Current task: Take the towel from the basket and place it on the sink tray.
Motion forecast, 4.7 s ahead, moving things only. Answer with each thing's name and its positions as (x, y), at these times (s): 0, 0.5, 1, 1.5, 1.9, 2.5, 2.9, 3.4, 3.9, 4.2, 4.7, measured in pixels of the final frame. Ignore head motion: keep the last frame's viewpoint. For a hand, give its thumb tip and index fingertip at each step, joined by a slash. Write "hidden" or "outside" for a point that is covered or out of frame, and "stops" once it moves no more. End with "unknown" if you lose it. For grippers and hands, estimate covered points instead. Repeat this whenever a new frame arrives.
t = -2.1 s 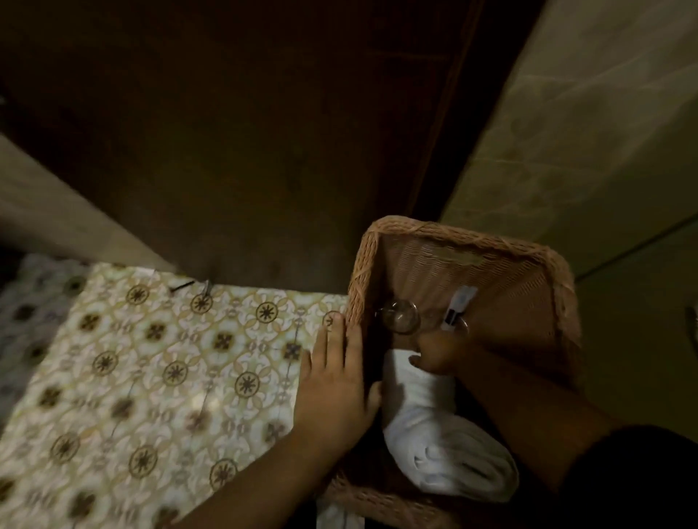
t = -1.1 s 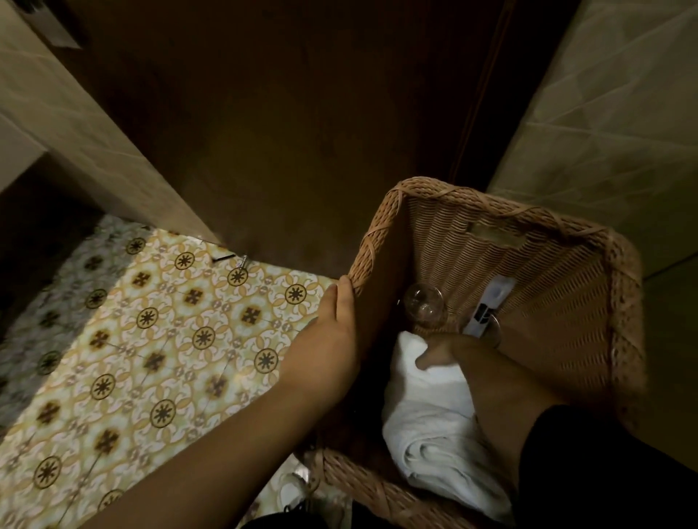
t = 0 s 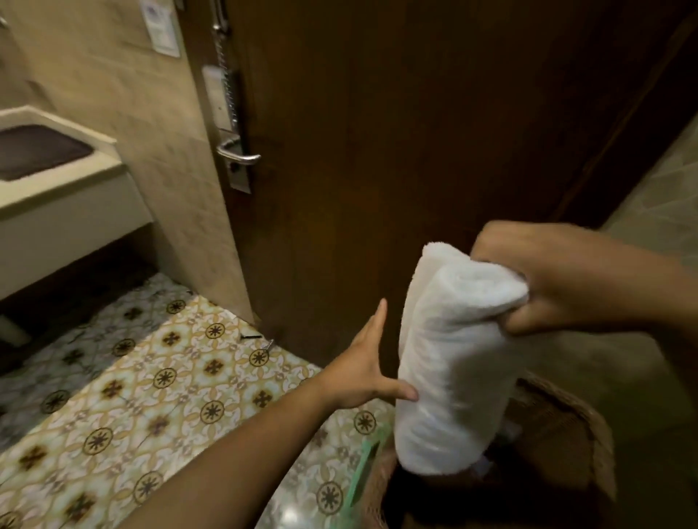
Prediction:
white folded towel: (456, 358) (24, 238) outside outside outside (4, 96) (28, 120) (41, 133) (32, 124) (37, 128) (22, 127)
left hand: (422, 394)/(388, 296) (77, 299)/(81, 245) outside outside outside (12, 114)/(7, 114) (27, 129)/(27, 135) (32, 137)/(30, 147) (37, 135)/(23, 134) (51, 138)/(42, 137) outside
right hand: (498, 325)/(481, 287) (32, 144)/(14, 110) outside outside outside outside (5, 115)/outside (20, 134)/(16, 131) (9, 125)/(17, 125) (11, 128)/(17, 127) outside/(4, 127)

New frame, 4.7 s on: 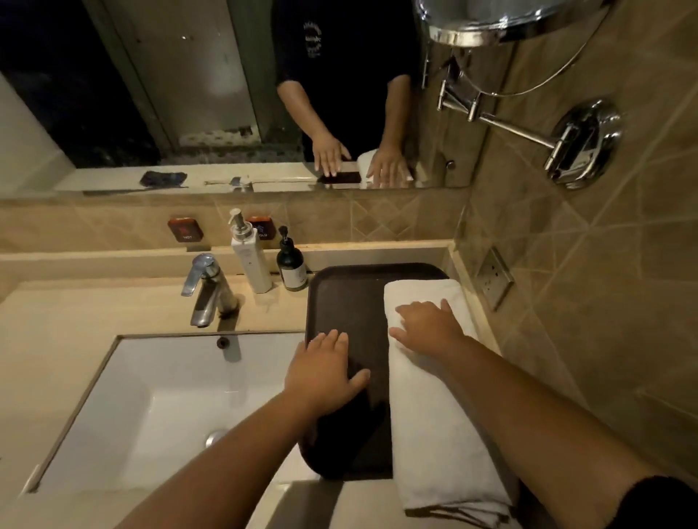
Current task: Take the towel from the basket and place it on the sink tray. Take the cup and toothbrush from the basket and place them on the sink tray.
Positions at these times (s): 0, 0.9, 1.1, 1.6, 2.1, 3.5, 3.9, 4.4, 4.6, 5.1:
left hand: (369, 368)/(344, 329) outside/(265, 477) outside unknown
right hand: (387, 328)/(397, 309) outside outside unknown

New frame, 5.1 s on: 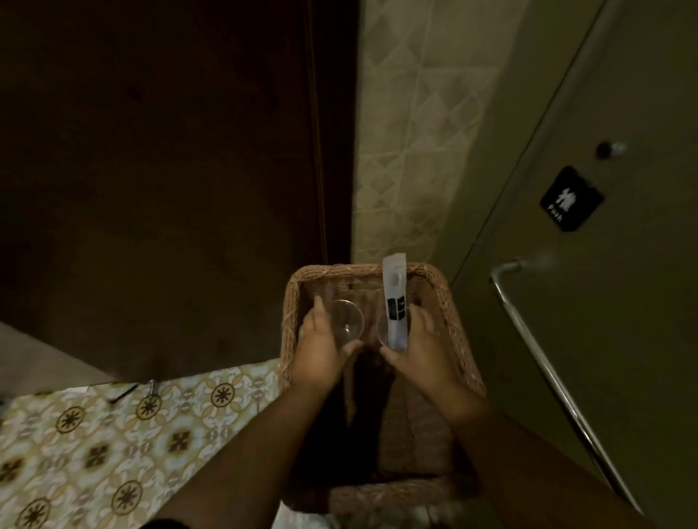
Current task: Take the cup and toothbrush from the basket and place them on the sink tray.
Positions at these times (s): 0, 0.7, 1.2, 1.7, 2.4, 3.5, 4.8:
clear plastic cup: (344, 322) (7, 503) outside outside outside outside outside
clear plastic cup: (394, 330) (144, 411) outside outside outside outside outside
wrapped toothbrush packet: (395, 302) (110, 367) outside outside outside outside outside
left hand: (358, 341)/(313, 293) (63, 516)/outside outside outside outside outside outside
right hand: (381, 349)/(407, 304) (123, 463)/(147, 345) outside outside outside outside outside

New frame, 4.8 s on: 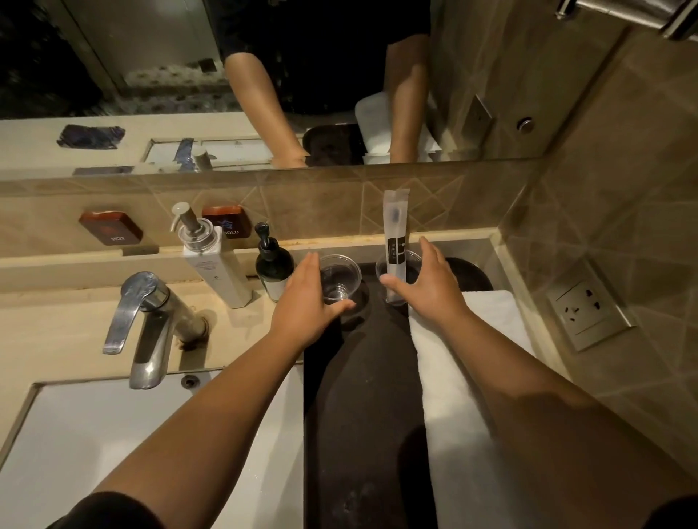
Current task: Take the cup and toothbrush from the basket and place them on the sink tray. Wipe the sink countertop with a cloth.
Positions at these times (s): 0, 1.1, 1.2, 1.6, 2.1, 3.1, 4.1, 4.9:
wrapped toothbrush packet: (396, 244) (382, 347) (377, 400) (359, 443) (360, 443) (359, 450) outside hidden
left hand: (354, 301)/(320, 252) (373, 370)/(379, 382) (369, 419)/(370, 438) (351, 459)/(351, 461) (347, 497)/(351, 472) (365, 505)/(359, 451) outside outside
right hand: (381, 275)/(420, 236) (375, 301)/(375, 314) (368, 350)/(375, 363) (361, 391)/(368, 372) (362, 392)/(360, 384) (367, 421)/(356, 391) outside outside

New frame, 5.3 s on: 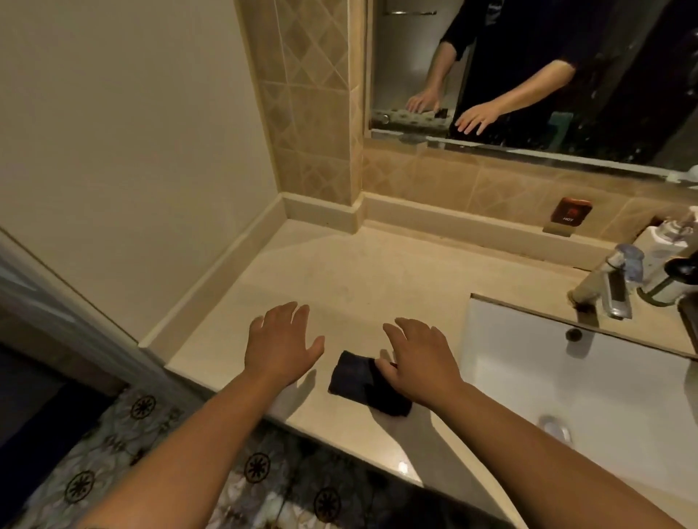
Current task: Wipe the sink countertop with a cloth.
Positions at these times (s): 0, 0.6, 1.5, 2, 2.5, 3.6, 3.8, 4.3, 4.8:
dark blue cloth: (369, 383) (357, 378) (362, 338) (362, 240) (327, 286) (421, 255) (424, 232) (394, 274) (335, 435)
left hand: (321, 333)/(302, 301) (291, 315)/(283, 295) (289, 306)/(274, 289) (280, 306)/(272, 289) stops
right hand: (379, 356)/(385, 322) (354, 386)/(364, 350) (371, 337)/(360, 324) (366, 244)/(364, 238) (329, 293)/(322, 282) (427, 247)/(416, 240) (427, 230)/(422, 229) (398, 283)/(393, 269) (338, 457)/(322, 426)

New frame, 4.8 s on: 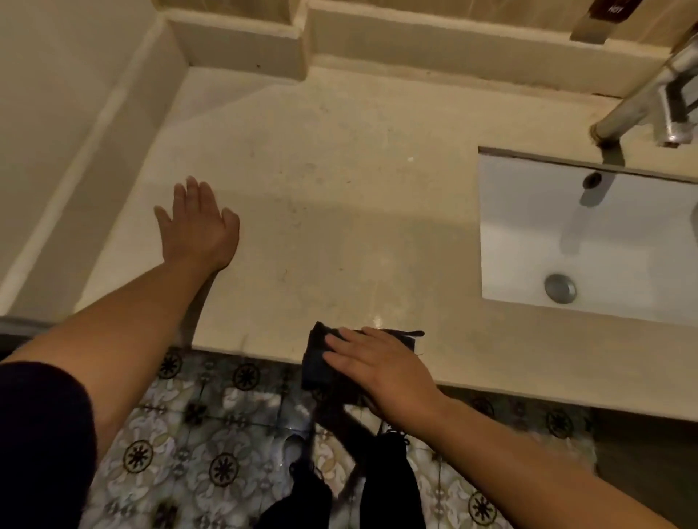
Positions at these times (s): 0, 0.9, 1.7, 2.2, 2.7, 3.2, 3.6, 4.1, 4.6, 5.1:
dark blue cloth: (344, 356) (469, 79) (406, 299) (344, 379) (448, 112) (369, 223) (345, 376) (330, 423) (350, 375) (415, 274)
left hand: (223, 210)/(198, 187) (224, 212)/(197, 189) (225, 209)/(196, 186) (228, 214)/(201, 191) (227, 215)/(201, 189) (224, 213)/(197, 189) (240, 235)/(216, 205) (266, 305)/(282, 267) (337, 326)/(333, 332) (357, 266)/(362, 259)
right hand: (356, 381)/(327, 353) (476, 68)/(464, 70) (410, 329)/(397, 301) (362, 384)/(350, 357) (457, 97)/(446, 93) (377, 248)/(367, 226) (362, 406)/(333, 378) (327, 387)/(292, 386) (406, 393)/(381, 304) (461, 269)/(439, 258)

